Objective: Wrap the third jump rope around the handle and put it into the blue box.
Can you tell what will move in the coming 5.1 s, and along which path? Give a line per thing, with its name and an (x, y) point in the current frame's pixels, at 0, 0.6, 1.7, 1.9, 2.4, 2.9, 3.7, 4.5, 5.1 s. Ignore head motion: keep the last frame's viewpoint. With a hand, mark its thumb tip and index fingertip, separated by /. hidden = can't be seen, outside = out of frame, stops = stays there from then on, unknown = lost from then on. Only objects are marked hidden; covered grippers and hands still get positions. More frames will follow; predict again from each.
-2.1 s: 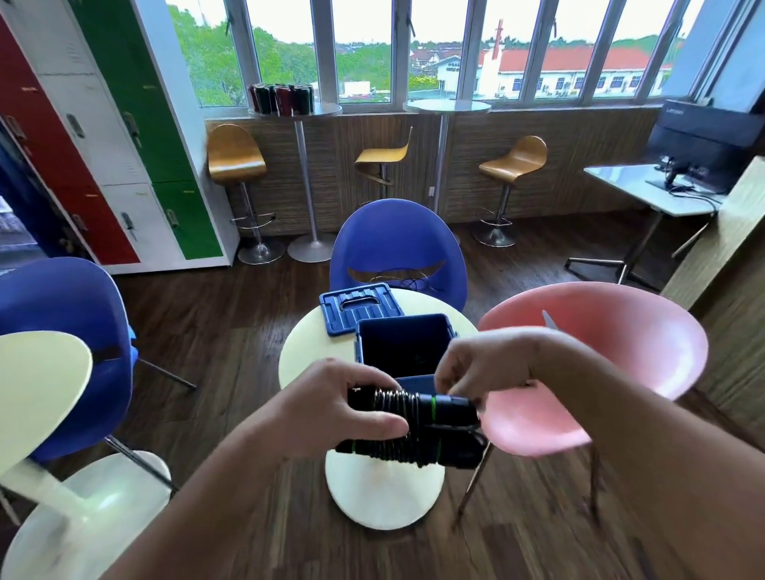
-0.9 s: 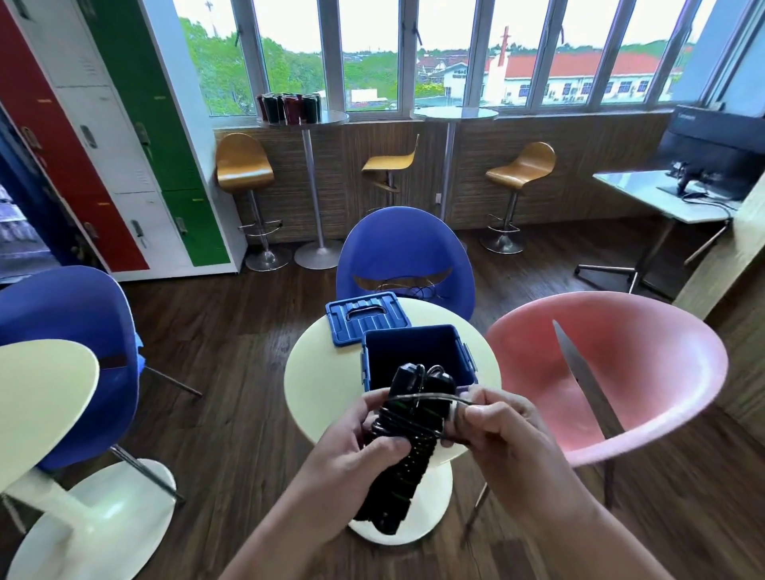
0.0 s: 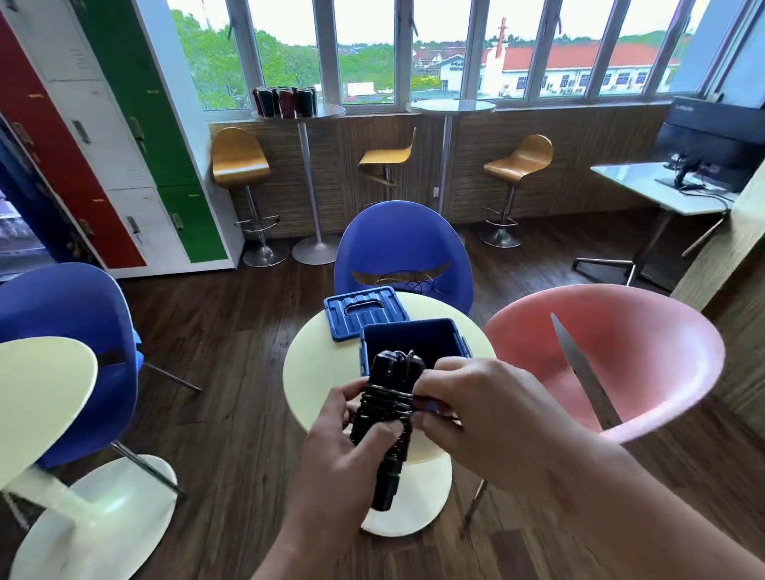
black jump rope with green rings: (387, 421) (391, 440) (404, 442) (404, 444) (402, 444) (376, 428) (373, 432) (374, 422) (385, 446)
left hand: (395, 429)/(385, 391) (388, 447)/(398, 404) (398, 454)/(393, 369) (392, 447)/(397, 379) (385, 452)/(399, 400) (359, 424)/(360, 369) (373, 398)/(359, 359) (355, 401)/(379, 384) (367, 437)/(381, 424)
right hand: (412, 407)/(423, 401) (461, 372)/(470, 391) (434, 362)/(453, 373) (438, 355)/(441, 366) (413, 356)/(391, 368) (400, 379)/(384, 405) (409, 417)/(417, 451) (423, 404)/(399, 390) (394, 451)/(396, 423)

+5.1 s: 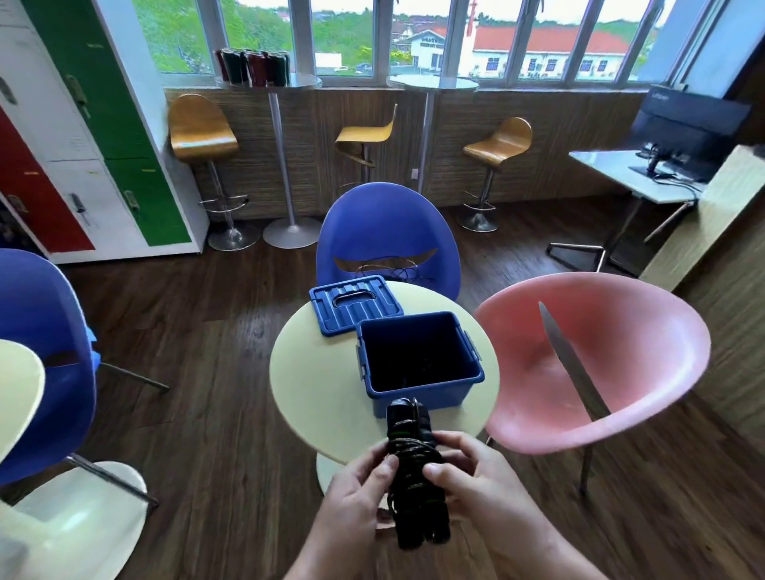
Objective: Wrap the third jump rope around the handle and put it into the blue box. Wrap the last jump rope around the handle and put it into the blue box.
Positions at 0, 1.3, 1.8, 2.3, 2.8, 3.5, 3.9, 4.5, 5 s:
black jump rope with green rings: (415, 471) (417, 341) (419, 339) hidden hidden hidden hidden hidden hidden
left hand: (392, 460)/(406, 444) (405, 333)/(412, 327) (405, 336)/(411, 322) (364, 298)/(361, 292) (156, 303)/(165, 301) (82, 241)/(94, 242) (177, 196)/(182, 200) (281, 183)/(285, 184) (339, 206)/(342, 207)
right hand: (430, 479)/(424, 442) (416, 351)/(410, 353) (416, 348)/(412, 353) (389, 303)/(387, 306) (221, 312)/(219, 319) (155, 252)/(151, 250) (218, 208)/(217, 207) (307, 203)/(308, 203) (353, 224)/(355, 226)

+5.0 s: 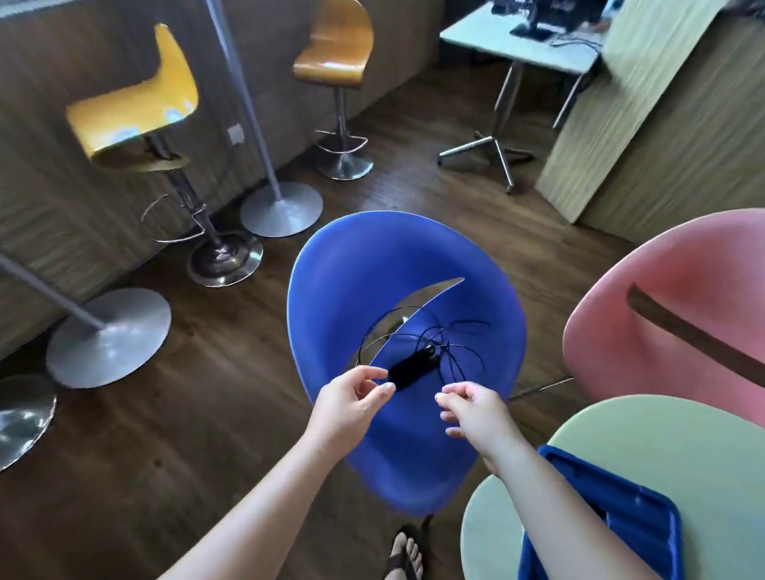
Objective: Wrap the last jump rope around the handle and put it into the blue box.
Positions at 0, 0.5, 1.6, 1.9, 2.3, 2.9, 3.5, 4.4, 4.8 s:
all-black jump rope: (414, 367) (419, 363) (430, 371) (456, 368) (445, 412) outside hidden hidden hidden
left hand: (388, 383)/(388, 378) (410, 355)/(408, 357) (426, 382)/(424, 365) (440, 418)/(446, 394) (388, 433)/(414, 369) unknown
right hand: (439, 395)/(441, 394) (419, 362)/(420, 373) (422, 347)/(433, 355) (430, 353)/(443, 357) (430, 468)/(448, 420) unknown

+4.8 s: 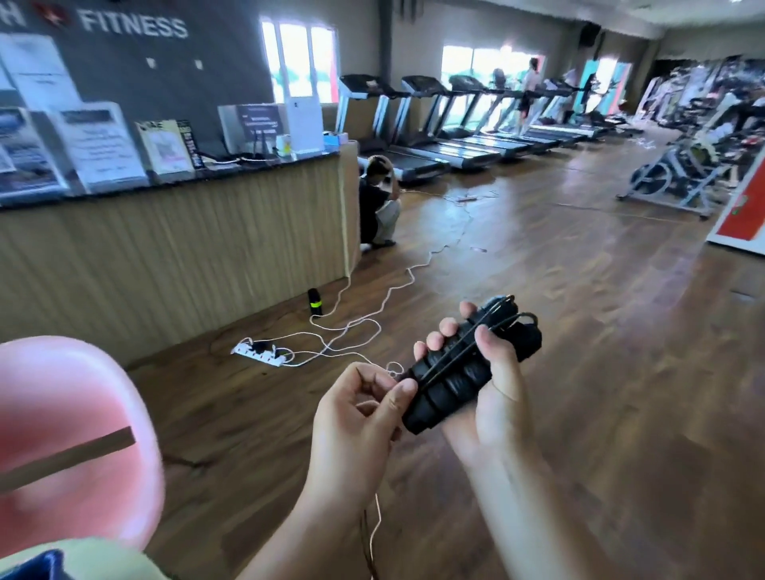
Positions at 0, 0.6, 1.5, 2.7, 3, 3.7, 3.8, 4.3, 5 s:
all-black jump rope: (469, 365) (283, 264) (186, 326) outside (70, 516) (91, 407) (91, 407) (61, 458) (66, 526)
left hand: (408, 387)/(391, 401) (237, 259)/(271, 270) (151, 332)/(150, 354) outside outside (23, 457)/(80, 451) (19, 453)/(77, 463) outside/(29, 538) outside
right hand: (467, 335)/(454, 310) (283, 240)/(276, 233) (179, 296)/(168, 295) (8, 483)/outside (23, 433)/(12, 460) (49, 370)/(35, 375) (56, 359)/(39, 375) (91, 463)/(24, 512) (98, 460)/(102, 447)

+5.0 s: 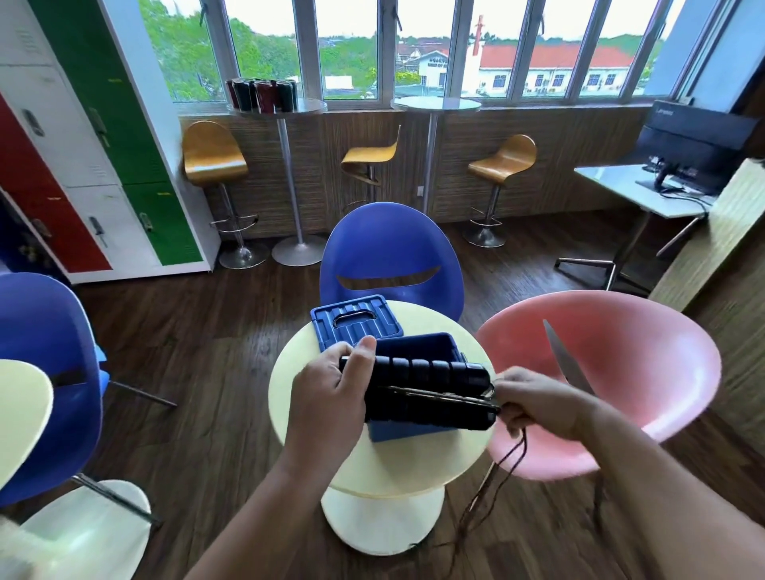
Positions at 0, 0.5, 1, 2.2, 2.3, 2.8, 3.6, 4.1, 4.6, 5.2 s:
all-black jump rope: (424, 392) (435, 416) (447, 379) (426, 369) (428, 367) (431, 431) (421, 374) (412, 427) (402, 353) (404, 412)
left hand: (368, 334)/(370, 376) (386, 358)/(376, 403) (387, 328)/(389, 364) (362, 324)/(360, 367) (365, 323)/(363, 362) (391, 358)/(375, 389) (362, 329)/(372, 355) (374, 352)/(353, 390) (336, 311)/(337, 350) (368, 348)/(346, 380)
right hand: (487, 406)/(504, 407) (443, 346)/(442, 378) (410, 471)/(432, 462) (386, 427)/(398, 435) (394, 432)/(391, 438) (432, 345)/(448, 356) (405, 457)/(421, 465) (423, 360)/(432, 378) (377, 435)/(367, 473) (415, 351)/(427, 367)

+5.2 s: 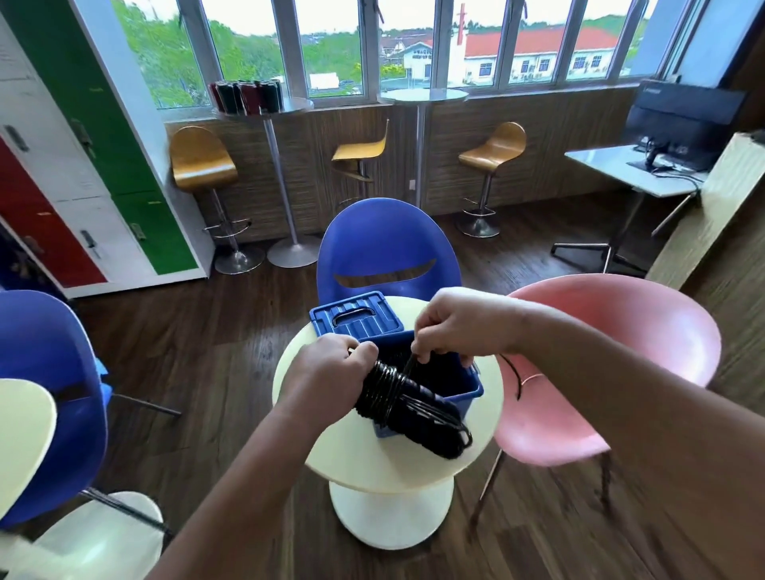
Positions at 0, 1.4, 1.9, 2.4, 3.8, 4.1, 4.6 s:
all-black jump rope: (409, 407) (376, 375) (394, 361) (422, 450) (415, 399) (410, 412) (398, 407)
left hand: (369, 345)/(349, 378) (329, 334)/(334, 371) (333, 343)/(341, 364) (390, 381)/(373, 407) (400, 406)/(429, 380) (403, 359)/(430, 405) (399, 359)/(407, 394)
right hand: (416, 345)/(429, 361) (394, 372)/(399, 394) (397, 406)/(396, 428) (442, 422)/(459, 420) (439, 381)/(470, 406) (437, 391)/(470, 418) (430, 389)/(464, 415)

